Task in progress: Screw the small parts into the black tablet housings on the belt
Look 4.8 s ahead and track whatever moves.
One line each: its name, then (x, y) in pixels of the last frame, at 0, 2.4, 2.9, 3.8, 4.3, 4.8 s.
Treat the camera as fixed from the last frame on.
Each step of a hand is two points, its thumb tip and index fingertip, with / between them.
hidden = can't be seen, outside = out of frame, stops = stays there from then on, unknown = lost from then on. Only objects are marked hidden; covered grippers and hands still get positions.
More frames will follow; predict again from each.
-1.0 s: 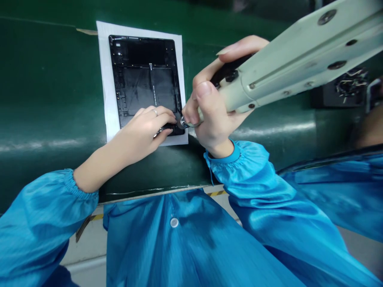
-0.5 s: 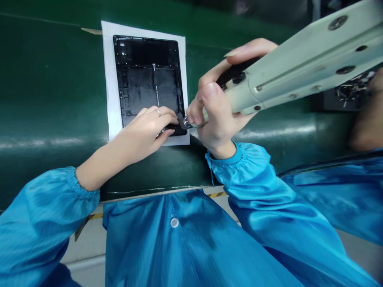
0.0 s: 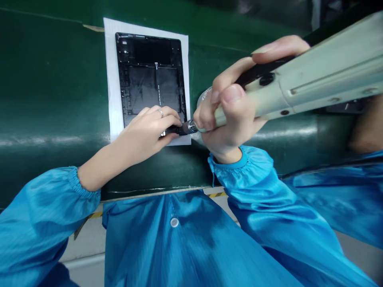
pale green electric screwdriver: (305, 80) (304, 103) (295, 86) (293, 68) (336, 78) (301, 94)
black tablet housing on white sheet: (151, 82) (152, 83) (152, 84) (153, 84) (154, 89) (119, 15)
left hand: (174, 133)/(180, 128) (172, 136)/(176, 139) (172, 135)/(182, 123) (167, 122)/(174, 104) (120, 126)/(111, 134) (82, 42)/(73, 41)
right hand: (232, 91)/(260, 63) (206, 105)/(202, 71) (220, 86)/(248, 65) (198, 95)/(214, 74) (252, 86)/(291, 55) (219, 102)/(266, 71)

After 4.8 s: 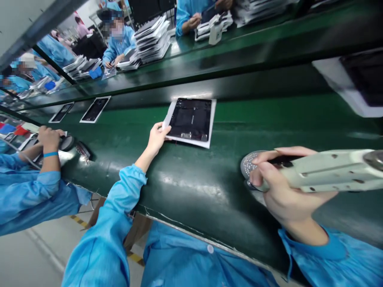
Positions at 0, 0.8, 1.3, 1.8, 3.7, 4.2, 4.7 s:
pale green electric screwdriver: (323, 171) hidden hidden (361, 165) (352, 150) (320, 151) (302, 147)
black tablet housing on white sheet: (190, 120) (172, 105) (168, 107) (166, 102) (165, 98) stops
black tablet housing on white sheet: (366, 77) (366, 77) (366, 77) (366, 77) (366, 77) (351, 65) (364, 65)
left hand: (171, 126)/(167, 126) (165, 118)/(168, 117) (164, 118)/(167, 117) (162, 116)/(166, 115) (189, 114)/(190, 111) (287, 107)/(299, 106) (262, 104)/(268, 106)

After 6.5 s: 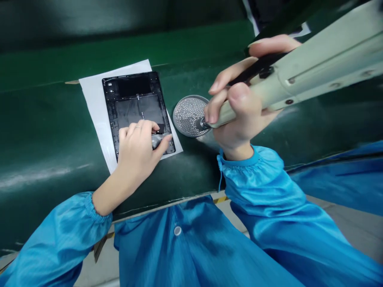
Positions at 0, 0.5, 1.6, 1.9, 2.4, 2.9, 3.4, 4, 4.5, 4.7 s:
pale green electric screwdriver: (305, 68) (304, 58) (299, 59) (304, 67) (242, 97) (239, 99) (225, 99) (278, 67) (284, 66) (279, 68)
black tablet housing on white sheet: (138, 116) (141, 112) (143, 114) (134, 117) (133, 119) (132, 122) (131, 122) (133, 118) (137, 116) (137, 115)
left hand: (163, 136)/(157, 133) (162, 129)/(160, 124) (173, 142)/(179, 143) (171, 144)/(177, 130) (172, 167)/(172, 147) (179, 170)/(174, 148) (163, 158)/(172, 149) stops
right hand: (236, 93)/(251, 57) (222, 95)/(229, 59) (221, 89)/(231, 56) (207, 104)/(223, 65) (176, 128)/(185, 92) (174, 125)/(184, 98) (166, 125)/(179, 94) (224, 87)/(241, 53) (224, 97)/(229, 65) (224, 99)/(231, 67)

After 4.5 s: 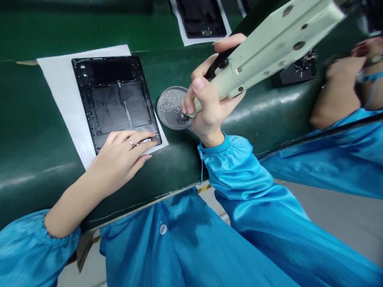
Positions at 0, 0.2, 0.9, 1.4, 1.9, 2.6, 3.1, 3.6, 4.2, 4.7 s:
pale green electric screwdriver: (269, 49) (266, 51) (252, 69) (208, 86) (200, 93) (286, 37) (228, 51) (257, 47) (245, 59) (254, 59)
black tablet housing on white sheet: (117, 104) (117, 104) (110, 109) (107, 112) (105, 116) (66, 58) outside outside stops
black tablet housing on white sheet: (201, 17) (201, 17) (201, 17) (201, 17) (201, 17) (201, 17) (201, 17) outside (155, 72) (141, 97)
left hand: (147, 153)/(156, 144) (147, 153)/(156, 144) (150, 153)/(154, 135) (150, 152)/(155, 135) (105, 126)/(87, 133) (3, 62)/outside unknown
right hand: (213, 81)/(215, 50) (212, 84)/(217, 52) (194, 102)/(197, 58) (154, 122)/(162, 79) (136, 125)/(149, 94) (216, 54)/(248, 29) (195, 63)/(207, 48) (221, 56)/(222, 40) (202, 81)/(209, 56) (207, 83)/(211, 61)

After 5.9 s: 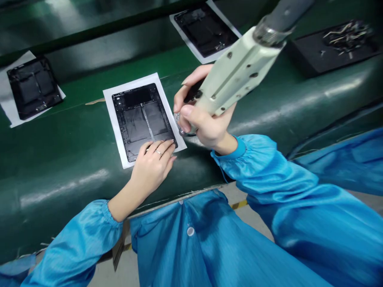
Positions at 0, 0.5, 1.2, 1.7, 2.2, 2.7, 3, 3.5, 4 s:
pale green electric screwdriver: (235, 73) (209, 98) (206, 105) (262, 62) (252, 65) (218, 74) (198, 94) (203, 94) (201, 108)
left hand: (174, 156)/(176, 147) (179, 159)/(176, 147) (172, 154)/(175, 147) (170, 153)/(175, 148) (170, 154)/(176, 148) (173, 158)/(177, 148) (175, 158)/(177, 148) (173, 157)/(175, 149) (167, 150)/(171, 150)
right hand: (182, 108)/(183, 85) (166, 123)/(173, 105) (163, 126)/(163, 109) (225, 92)/(219, 71) (213, 91)/(211, 77) (172, 114)/(168, 87) (162, 124)/(165, 102) (165, 126)/(166, 102) (168, 132)/(169, 104)

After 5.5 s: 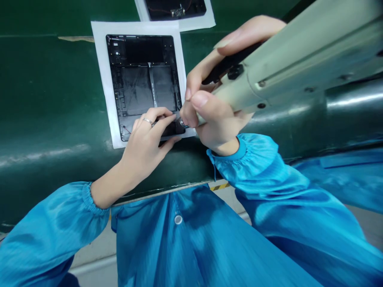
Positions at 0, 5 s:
pale green electric screwdriver: (299, 62) (323, 38)
right hand: (200, 92)/(216, 54) (258, 42)/(269, 16)

